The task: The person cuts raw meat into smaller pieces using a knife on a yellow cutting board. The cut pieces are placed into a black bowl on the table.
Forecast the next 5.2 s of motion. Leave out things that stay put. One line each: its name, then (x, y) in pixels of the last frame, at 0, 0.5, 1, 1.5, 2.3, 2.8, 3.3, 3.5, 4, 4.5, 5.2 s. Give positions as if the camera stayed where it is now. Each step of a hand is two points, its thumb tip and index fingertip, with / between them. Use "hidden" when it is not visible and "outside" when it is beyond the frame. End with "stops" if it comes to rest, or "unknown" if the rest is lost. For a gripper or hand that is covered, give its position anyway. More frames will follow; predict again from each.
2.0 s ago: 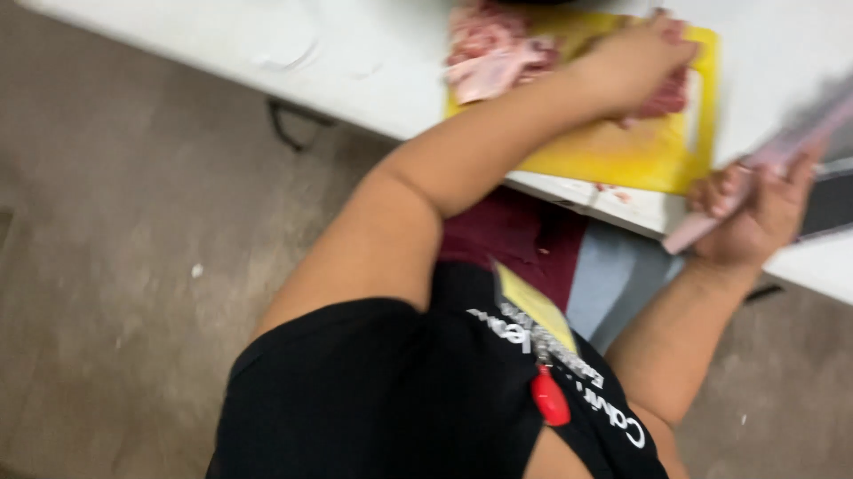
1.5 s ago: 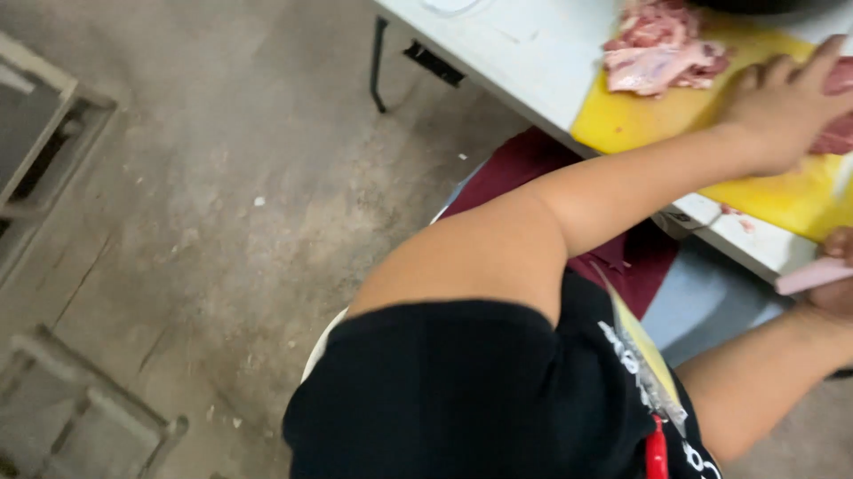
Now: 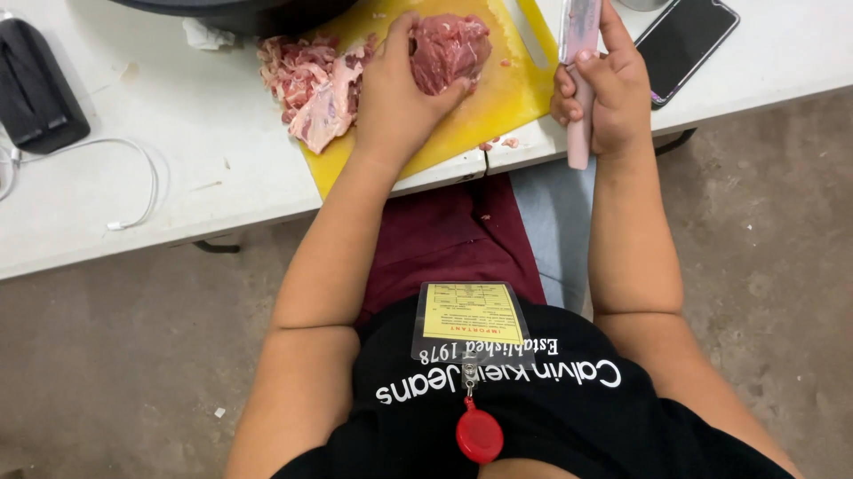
knife with pink handle: (580, 40) (499, 59) (487, 68) (487, 78) (491, 89) (485, 73) (479, 74) (472, 65) (452, 44) (433, 24) (482, 114)
chunk of raw red meat: (449, 52) (454, 65) (457, 65) (455, 70) (461, 72) (464, 58) (454, 66) (454, 58) (449, 61) (463, 54) (431, 61)
left hand: (469, 86)/(423, 19) (466, 104)/(435, 33) (468, 102)/(440, 44) (468, 97)/(442, 44) (472, 93)/(444, 47) (471, 93)/(445, 45) (464, 92)/(439, 53) (461, 89)/(439, 50) (461, 91)/(438, 49) (471, 96)/(445, 50) (448, 89)/(410, 50)
right hand: (578, 53)/outside (516, 124)/(512, 69) (498, 134)/(510, 109) (499, 136)/(507, 109) (520, 150)/(508, 124) (505, 126)/(500, 104) (507, 122)/(499, 97) (498, 115)/(492, 71) (488, 101)/(485, 81) (508, 121)/(503, 72) (518, 166)/(514, 153)

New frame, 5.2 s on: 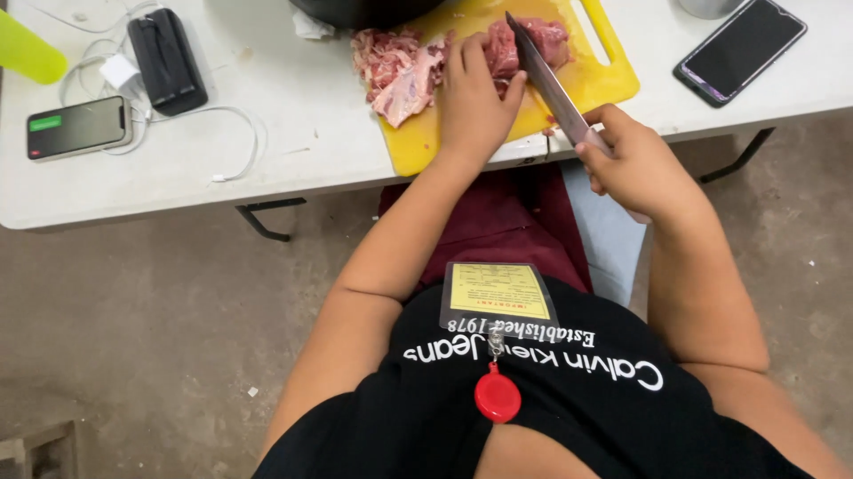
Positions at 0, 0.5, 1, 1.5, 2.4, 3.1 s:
knife with pink handle: (554, 96) (582, 75) (575, 77) (569, 81) (559, 84) (553, 81)
chunk of raw red meat: (507, 49) (489, 52) (494, 83) (494, 90) (517, 73) (485, 77)
left hand: (520, 76)/(488, 39) (477, 65)/(478, 35) (461, 98)/(492, 75) (487, 93)/(498, 77) (484, 90)/(511, 53) (503, 120)/(475, 45)
right hand: (585, 145)/(582, 135) (607, 134)/(598, 118) (599, 138)/(593, 124) (587, 135)/(581, 123) (566, 134)/(564, 108) (560, 129)/(556, 108)

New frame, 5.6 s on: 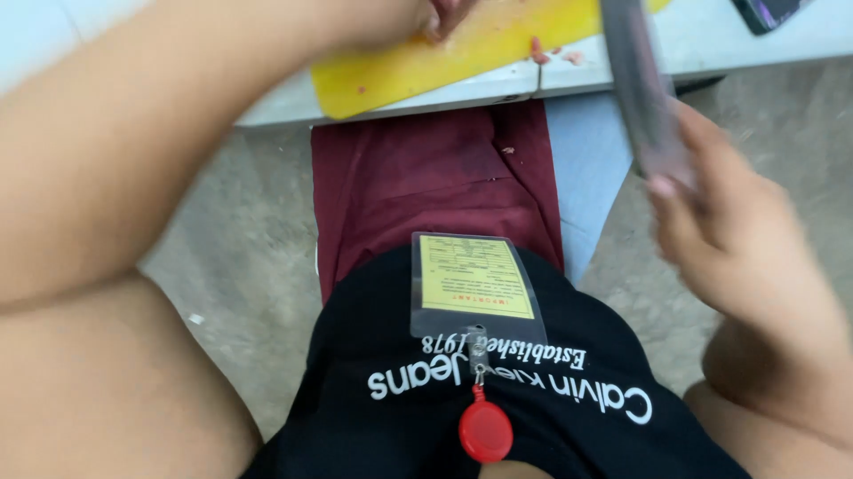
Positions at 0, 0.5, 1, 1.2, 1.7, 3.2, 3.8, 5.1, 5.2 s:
knife with pink handle: (640, 87) (631, 49) (598, 17) (564, 6) outside (530, 30) outside (529, 18) (527, 45)
chunk of raw red meat: hidden (561, 5) outside outside outside (538, 2) (543, 1) stops
right hand: (661, 192)/(676, 109) (622, 141)/(654, 58) (594, 152)/(641, 72) (575, 155)/(612, 77) (603, 158)/(603, 79) (599, 166)/(608, 134) (571, 133)/(584, 114) (613, 198)/(598, 154) (612, 203)/(601, 169)

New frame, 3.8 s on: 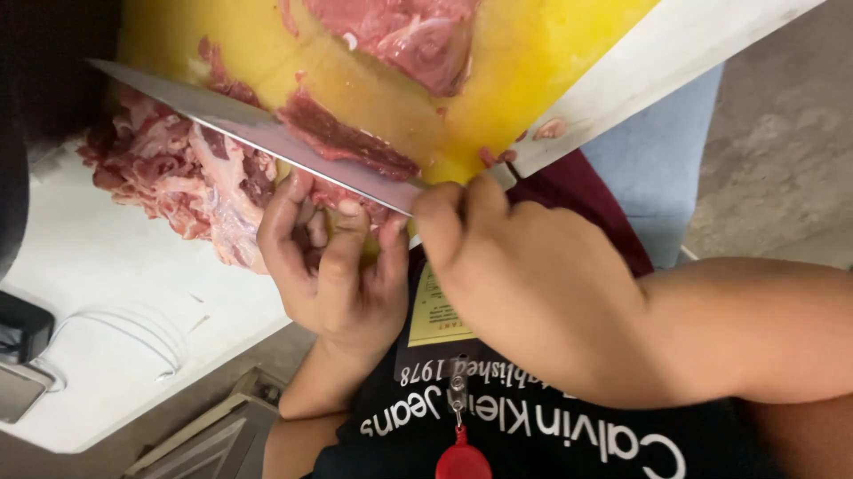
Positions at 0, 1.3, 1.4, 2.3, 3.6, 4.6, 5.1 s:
knife with pink handle: (313, 160) (348, 176) (367, 194) (370, 190) (372, 137) (398, 115) (329, 173)
chunk of raw red meat: (341, 173) (354, 159) (351, 160) (354, 152) (342, 163) (355, 165) (356, 152)
left hand: (393, 219)/(358, 202) (392, 217)/(366, 205) (387, 219)/(365, 204) (391, 219)/(363, 205) (386, 207)/(355, 193) (380, 225)/(356, 208) (381, 227)/(372, 213)
right hand: (468, 232)/(469, 208) (544, 282)/(502, 247) (546, 286)/(515, 259) (509, 254)/(511, 233) (533, 238)/(502, 200) (534, 224)/(498, 176) (498, 238)/(470, 207)

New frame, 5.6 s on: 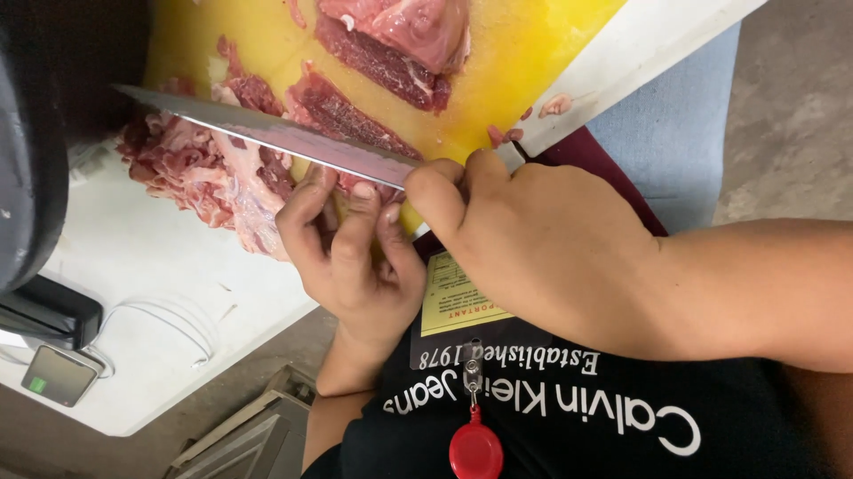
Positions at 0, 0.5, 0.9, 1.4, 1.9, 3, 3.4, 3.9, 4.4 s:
knife with pink handle: (320, 150) (356, 142) (373, 126) (408, 96) (354, 159) (333, 153) (382, 141) (387, 129) (385, 120)
chunk of raw red meat: (349, 140) (354, 160) (345, 164) (347, 159) (349, 159) (350, 142) (355, 161) (365, 173) (355, 165)
left hand: (379, 211)/(367, 191) (371, 209)/(364, 188) (360, 206)/(360, 191) (353, 211)/(351, 193) (380, 217)/(372, 192) (390, 206)/(371, 189) (385, 199)/(370, 184) (387, 208)/(372, 190) (380, 209)/(369, 194)
right hand: (479, 211)/(470, 198) (503, 207)/(483, 169) (524, 195)/(499, 170) (511, 189)/(530, 163) (513, 226)/(480, 182) (457, 194)/(467, 181) (545, 218)/(513, 194) (525, 188)/(506, 185) (548, 203)/(522, 182)

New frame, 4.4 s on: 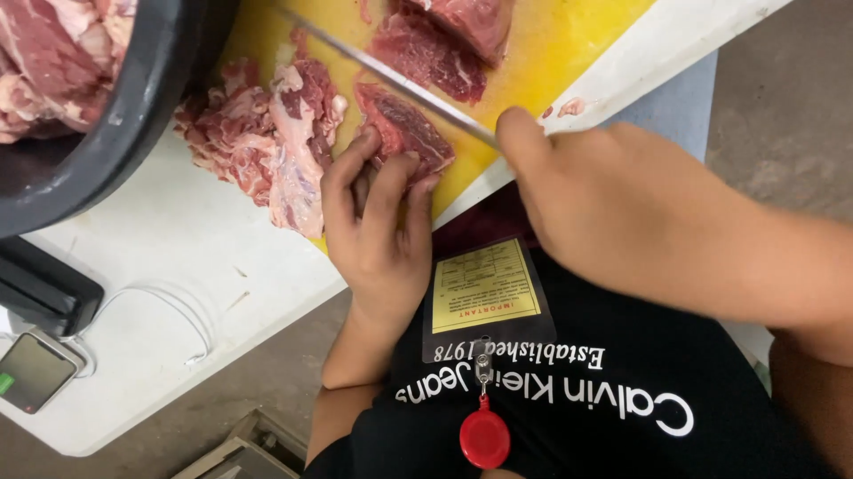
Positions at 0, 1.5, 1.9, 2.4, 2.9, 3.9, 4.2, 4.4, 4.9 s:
knife with pink handle: (429, 101) (386, 123) (379, 106) (431, 83) (453, 171) (464, 170) (457, 165) (432, 148) (422, 143)
right hand: (566, 181)/(543, 162) (520, 177)/(507, 161) (509, 169)/(486, 140) (565, 155)/(485, 73) (583, 214)/(461, 186) (592, 203)/(475, 182) (589, 202)/(465, 172) (563, 188)/(435, 151) (547, 165)/(429, 145)

